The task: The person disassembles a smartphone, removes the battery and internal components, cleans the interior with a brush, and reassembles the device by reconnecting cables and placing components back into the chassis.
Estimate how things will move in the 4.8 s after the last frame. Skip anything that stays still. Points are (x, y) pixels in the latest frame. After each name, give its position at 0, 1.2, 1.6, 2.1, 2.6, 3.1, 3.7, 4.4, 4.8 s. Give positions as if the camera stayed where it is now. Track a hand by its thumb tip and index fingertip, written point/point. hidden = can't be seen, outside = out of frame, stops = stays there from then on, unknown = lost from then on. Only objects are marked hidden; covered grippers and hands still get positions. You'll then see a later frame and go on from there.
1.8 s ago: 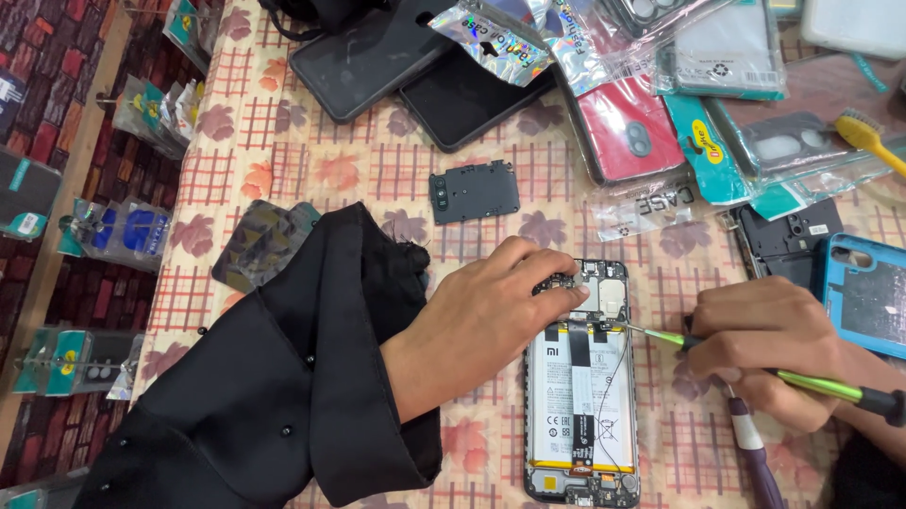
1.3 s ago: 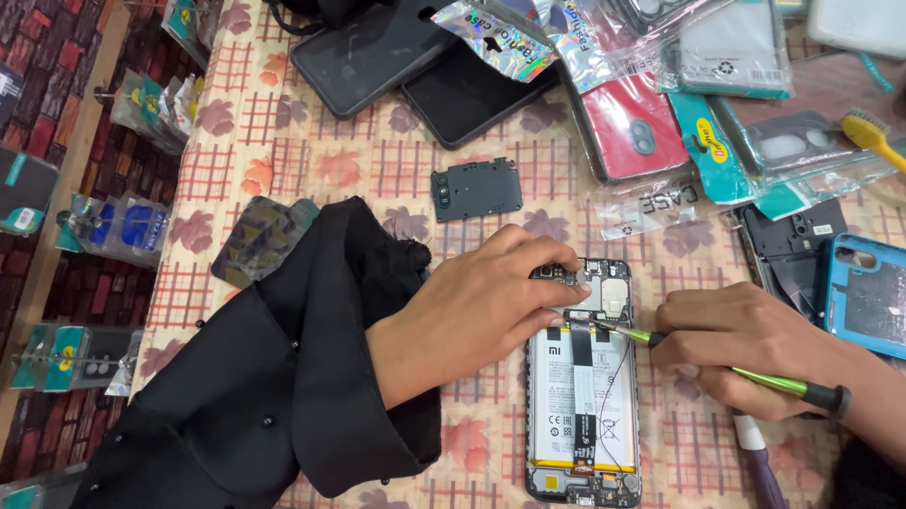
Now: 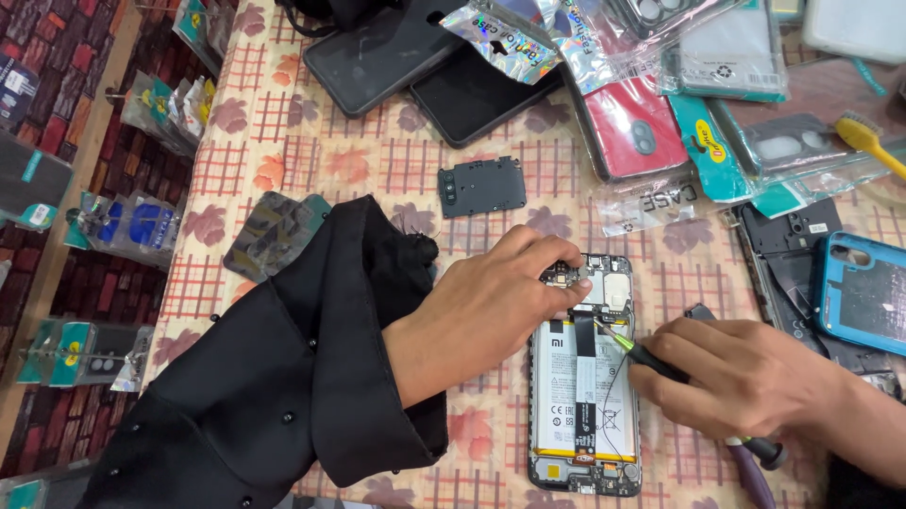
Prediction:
green and black screwdriver: (682, 382) (655, 477) (667, 343) (652, 343) (683, 332) (628, 479) (638, 473) (624, 479) (632, 457)
left hand: (556, 316)/(584, 296) (564, 318)/(577, 301) (561, 319)/(577, 301) (566, 317)/(582, 298) (569, 318)/(582, 300) (564, 315)/(580, 296) (564, 314)/(580, 296) (568, 486)/(572, 300) (578, 489)/(577, 298)
right hand: (668, 390)/(648, 362) (669, 501)/(637, 477) (678, 354)/(651, 337) (665, 351)/(641, 338) (685, 352)/(679, 333) outside/(626, 480) (663, 500)/(630, 470) outside/(616, 483) (661, 505)/(625, 457)

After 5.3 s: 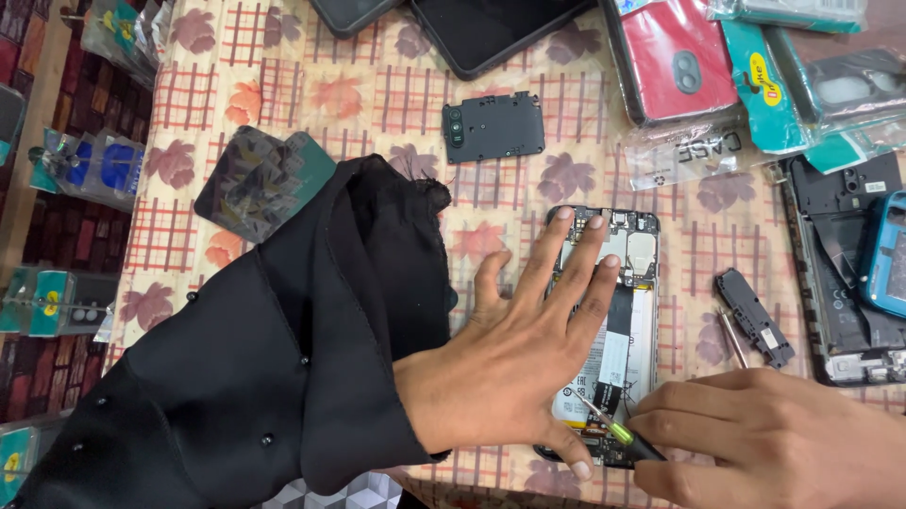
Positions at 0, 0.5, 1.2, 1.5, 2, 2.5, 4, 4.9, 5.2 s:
green and black screwdriver: (651, 457) (636, 465) (619, 477) (623, 474) (636, 459) (616, 482) (669, 471) (682, 422) (684, 425)
left hand: (583, 477)/(601, 264) (573, 417)/(608, 266) (616, 408)/(602, 283) (591, 342)/(604, 281) (583, 333)/(606, 279) (580, 334)/(603, 277) (583, 329)/(600, 278) stops
right hand: (682, 508)/(643, 463) (664, 497)/(624, 469) (664, 494)/(628, 442) (664, 487)/(621, 464) (661, 508)/(623, 465) outside/(602, 491) (694, 500)/(643, 473) (702, 449)/(657, 423) (697, 446)/(664, 423)

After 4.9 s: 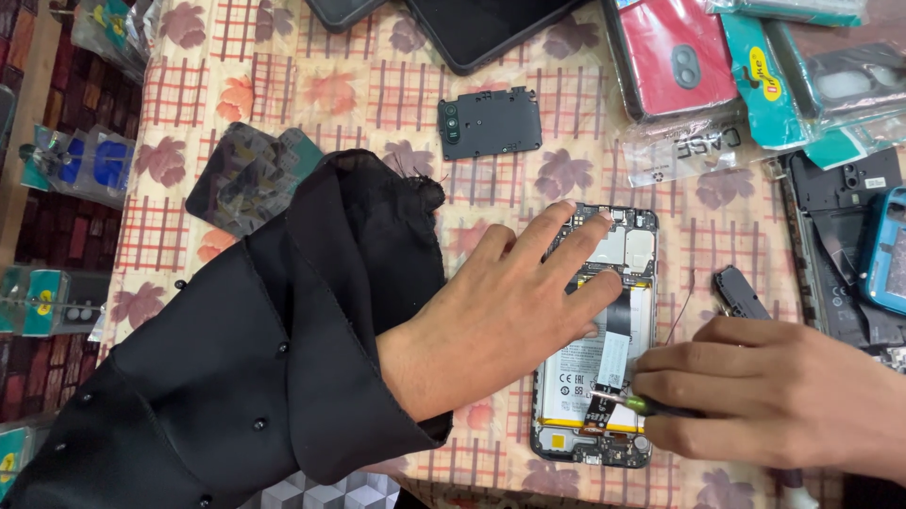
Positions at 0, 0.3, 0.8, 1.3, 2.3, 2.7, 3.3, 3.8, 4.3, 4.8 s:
green and black screwdriver: (677, 413) (679, 417) (676, 412) (677, 403) (674, 391) (668, 402) (847, 441) (824, 350) (799, 257) (662, 305)
small charging circuit board: (612, 450) (612, 450) (612, 450) (612, 450) (612, 450) (612, 450) (706, 454) (723, 324) (741, 193) (759, 200)
left hand: (579, 321)/(596, 270) (575, 318)/(593, 272) (574, 315)/(592, 273) (574, 318)/(589, 275) (574, 309)/(590, 274) (576, 313)/(588, 274) (568, 315)/(589, 274) (583, 343)/(592, 262) (586, 399)/(602, 259) (587, 390)/(597, 273)
right hand: (696, 440)/(652, 414) (691, 437)/(658, 415) (699, 428)/(651, 402) (691, 426)/(655, 398) (668, 399)/(665, 387) (665, 412)/(656, 398) (774, 407)/(785, 396) (805, 190)/(831, 165) (745, 236)/(792, 198) (682, 287)/(662, 264)

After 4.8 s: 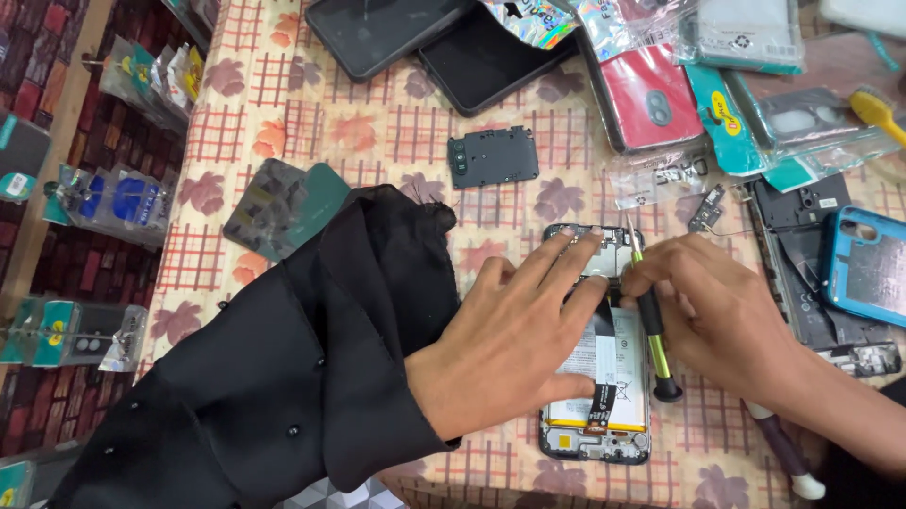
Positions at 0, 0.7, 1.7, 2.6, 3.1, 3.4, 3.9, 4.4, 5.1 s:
green and black screwdriver: (650, 311) (806, 275) (726, 221) stops
white phone battery: (599, 362) (501, 155) (448, 166) stops
phone motherboard: (606, 256) (606, 256) (606, 256) (606, 256) (606, 256) (609, 261) (612, 264) (483, 169) (474, 172)
yellow and pink toothbrush: (889, 124) (889, 124) (889, 124) (716, 230) (713, 229) (708, 237) (710, 268) (738, 248) (648, 276)
left hand: (588, 391)/(590, 283) (496, 125)/(485, 107) (613, 356)/(574, 290) (594, 324)/(592, 259) (594, 283)/(592, 221) (591, 274)/(594, 240) (594, 258)/(599, 232) (475, 149)/(467, 140) (616, 435)/(596, 380)
right hand: (667, 297)/(647, 275) (752, 265)/(796, 233) (779, 220)/(752, 176) (720, 258)/(722, 220) (724, 260)/(716, 224) (715, 259)/(717, 227) (719, 285)/(685, 241) (753, 270)/(752, 212) (720, 311)/(665, 268)

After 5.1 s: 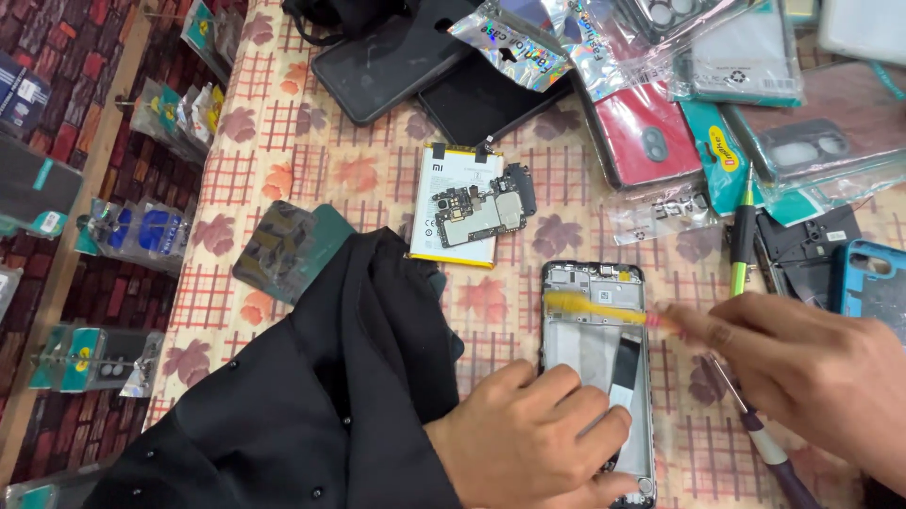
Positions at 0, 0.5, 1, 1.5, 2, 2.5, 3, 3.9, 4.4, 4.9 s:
yellow and pink toothbrush: (651, 321) (652, 327) (651, 306) (678, 291) (694, 309) (741, 312) (741, 333) (709, 294) (659, 354) (683, 305)
open smartphone chassis: (596, 378) (599, 378) (598, 379) (599, 380) (596, 383) (597, 382) (598, 385) (597, 381) (593, 381) (573, 352)
black and white ribbon cable: (620, 396) (625, 398) (625, 396) (626, 397) (627, 401) (627, 400) (650, 436) hidden hidden hidden
left hand: (626, 483)/(605, 423) (618, 485)/(590, 441) (618, 482)/(592, 435) (621, 482)/(592, 435) (622, 491)/(595, 440) (620, 488)/(594, 437) (611, 493)/(648, 457) outside outside/(619, 486) (494, 421)/(493, 374)
right hand: (736, 349)/(676, 304) (722, 344)/(665, 302) (733, 336)/(676, 288) (758, 336)/(708, 306) (779, 315)/(732, 294) (800, 326)/(775, 302) (784, 341)/(754, 319) (778, 332)/(725, 302) (738, 361)/(678, 324) (763, 342)/(707, 287)

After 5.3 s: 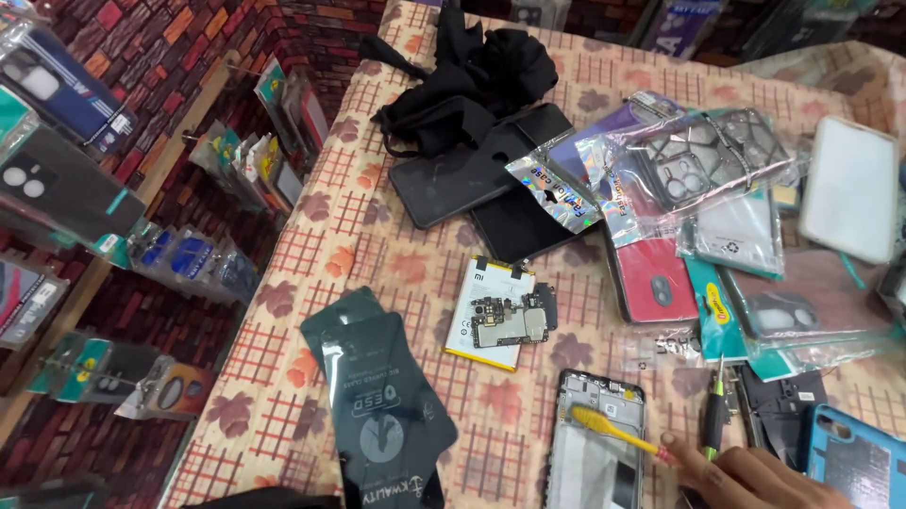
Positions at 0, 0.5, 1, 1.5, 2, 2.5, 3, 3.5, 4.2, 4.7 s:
yellow and pink toothbrush: (661, 452) (646, 442) (669, 474) outside outside outside outside outside outside outside
open smartphone chassis: (595, 467) (595, 467) (598, 482) outside (599, 490) (599, 491) (604, 503) (604, 498) (597, 492) (605, 494)
left hand: (474, 490)/(462, 449) outside/(497, 493) outside outside outside outside outside outside outside outside
right hand: (697, 484)/(672, 443) (724, 491)/(697, 443) outside/(727, 476) outside outside outside outside outside outside outside

